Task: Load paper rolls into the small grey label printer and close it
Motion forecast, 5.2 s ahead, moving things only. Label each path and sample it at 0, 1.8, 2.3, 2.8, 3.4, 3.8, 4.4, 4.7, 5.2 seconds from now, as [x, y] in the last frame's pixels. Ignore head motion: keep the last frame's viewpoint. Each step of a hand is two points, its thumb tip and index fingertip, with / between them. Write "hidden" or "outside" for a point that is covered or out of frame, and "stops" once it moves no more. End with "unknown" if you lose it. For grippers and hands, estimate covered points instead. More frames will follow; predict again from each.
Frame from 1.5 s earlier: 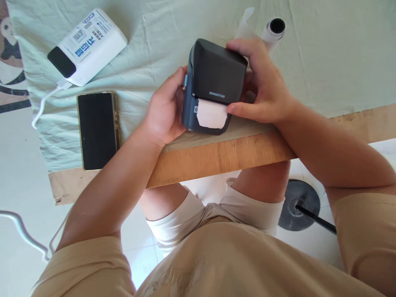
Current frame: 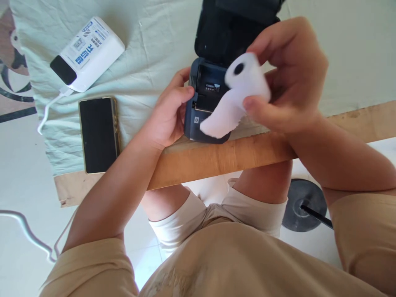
white paper roll with wide black core: hidden [264, 36] [268, 38] [274, 39] [308, 13] [251, 66] [210, 86] [207, 93] [210, 97]
left hand: [199, 80]/[201, 74] [185, 81]/[189, 68] [176, 88]/[192, 69] [185, 81]/[189, 70] [188, 76]/[190, 69] [190, 79]/[190, 70] [187, 76]/[190, 70] [190, 81]/[192, 71] [207, 101]/[195, 70]
right hand: [241, 101]/[238, 71] [251, 68]/[259, 28] [265, 36]/[267, 31] [267, 34]/[266, 21] [285, 29]/outside [237, 82]/[228, 11] [217, 94]/[218, 91] [206, 107]/[211, 109] [241, 82]/[237, 69]

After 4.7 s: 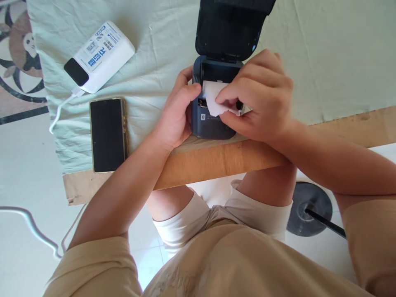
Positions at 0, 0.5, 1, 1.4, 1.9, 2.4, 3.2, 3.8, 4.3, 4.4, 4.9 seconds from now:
small grey label printer: [217, 92] [218, 92] [219, 88] [220, 95] [222, 96] [223, 94] [215, 91] [220, 93] [220, 94] [220, 94] [224, 97]
white paper roll with wide black core: [216, 94] [219, 97] [220, 101] [223, 125] [223, 125] [223, 125] [214, 116] [226, 95] [227, 95] [227, 95] [230, 97]
left hand: [199, 82]/[202, 72] [216, 101]/[205, 71] [219, 106]/[205, 74] [217, 95]/[206, 72] [220, 90]/[213, 80] [220, 89]/[215, 72] [199, 90]/[193, 85] [207, 90]/[211, 84] [212, 88]/[214, 80] [214, 86]/[216, 78] [216, 94]/[218, 87]
right hand: [214, 107]/[219, 110] [254, 83]/[249, 70] [251, 81]/[241, 72] [234, 101]/[227, 66] [230, 110]/[220, 64] [232, 107]/[223, 57] [231, 115]/[219, 55] [296, 26]/[287, 30] [232, 89]/[229, 84] [230, 93]/[224, 89] [227, 109]/[224, 80]

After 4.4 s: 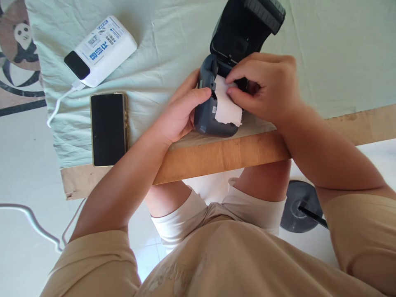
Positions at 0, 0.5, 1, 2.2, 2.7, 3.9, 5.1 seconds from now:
small grey label printer: [220, 92] [224, 94] [220, 91] [220, 92] [220, 92] [219, 91] [205, 79]
white paper roll with narrow core: [260, 83] [260, 83] [260, 83] [260, 83] [255, 87] [252, 73] [246, 88]
white paper roll with wide black core: [227, 93] [230, 95] [302, 29] [283, 50] [295, 37] stops
left hand: [215, 83]/[217, 76] [217, 91]/[219, 85] [206, 91]/[209, 84] [206, 93]/[207, 86] [205, 93]/[211, 83] [196, 91]/[209, 82] [184, 78]/[187, 47]
right hand: [229, 91]/[224, 87] [227, 107]/[224, 79] [289, 18]/[272, 19] [299, 26]/[308, 14] [260, 87]/[248, 79] [237, 92]/[243, 57] [234, 100]/[233, 86]

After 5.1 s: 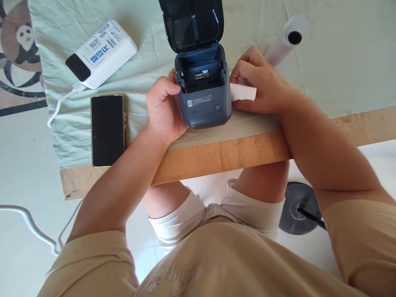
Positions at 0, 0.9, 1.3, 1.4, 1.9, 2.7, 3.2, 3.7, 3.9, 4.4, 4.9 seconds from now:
small grey label printer: [203, 83] [206, 85] [207, 85] [207, 85] [207, 85] [207, 86] [208, 84] [206, 86] [207, 86] [213, 89] [216, 92]
white paper roll with narrow core: [243, 91] [250, 62] [244, 71] [245, 71] [246, 71] [241, 75] [241, 74] [241, 83] [242, 68] [259, 42] [224, 77]
left hand: [182, 81]/[185, 51] [189, 81]/[194, 71] [188, 84]/[191, 35] [188, 84]/[194, 46] [190, 82]/[194, 42] [189, 84]/[195, 69] [188, 84]/[195, 68] [188, 85]/[195, 69] [189, 86]/[195, 71] [197, 91]/[200, 69] [203, 95]/[204, 71]
right hand: [232, 102]/[231, 88] [241, 81]/[242, 62] [234, 83]/[237, 71] [235, 82]/[239, 73] [236, 84]/[236, 76] [225, 95]/[226, 68] [229, 91]/[224, 68] [228, 98]/[225, 78] [234, 84]/[230, 71] [277, 51]/[268, 44] [227, 88]/[233, 81]

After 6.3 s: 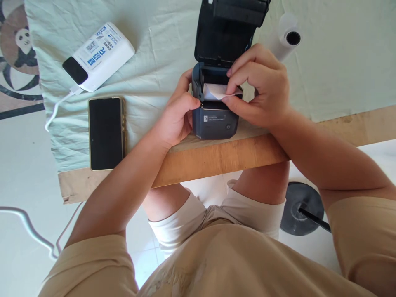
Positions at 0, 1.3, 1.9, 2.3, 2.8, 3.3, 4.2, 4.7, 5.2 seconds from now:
white paper roll with narrow core: [217, 92] [217, 104] [217, 113] [218, 120] [218, 127] [218, 127] [210, 119] [220, 96] [222, 100]
left hand: [203, 99]/[204, 74] [216, 109]/[197, 62] [217, 111]/[198, 64] [211, 107]/[198, 63] [212, 102]/[206, 80] [212, 93]/[212, 77] [204, 80]/[201, 79] [200, 74]/[214, 78] [213, 64]/[218, 71]
right hand: [221, 94]/[224, 98] [246, 66]/[245, 43] [240, 91]/[228, 77] [230, 98]/[222, 62] [226, 115]/[217, 66] [225, 114]/[216, 57] [223, 124]/[215, 58] [288, 31]/[287, 48] [225, 97]/[221, 95]

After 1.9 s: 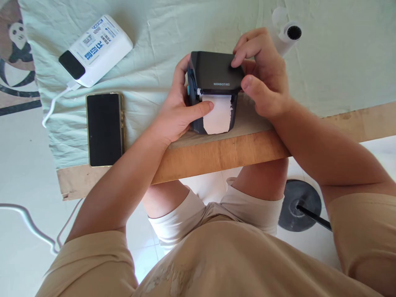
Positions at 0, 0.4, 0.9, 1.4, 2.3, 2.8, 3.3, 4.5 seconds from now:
small grey label printer: [214, 89] [213, 91] [216, 93] [216, 89] [213, 87] [218, 89] [218, 93] [202, 79]
white paper roll with narrow core: [217, 109] [217, 116] [217, 123] [217, 123] [209, 115] [219, 92] [221, 96] [265, 49]
left hand: [216, 106]/[197, 59] [211, 102]/[198, 58] [212, 97]/[206, 75] [212, 88]/[212, 71] [203, 75]/[200, 73] [199, 68]/[213, 72] [212, 58]/[217, 66] [181, 43]/[200, 59]
right hand: [240, 86]/[228, 72] [229, 93]/[222, 57] [225, 110]/[216, 61] [224, 110]/[215, 52] [223, 120]/[214, 52] [288, 23]/[287, 42] [224, 92]/[220, 91] [265, 34]/[256, 31]

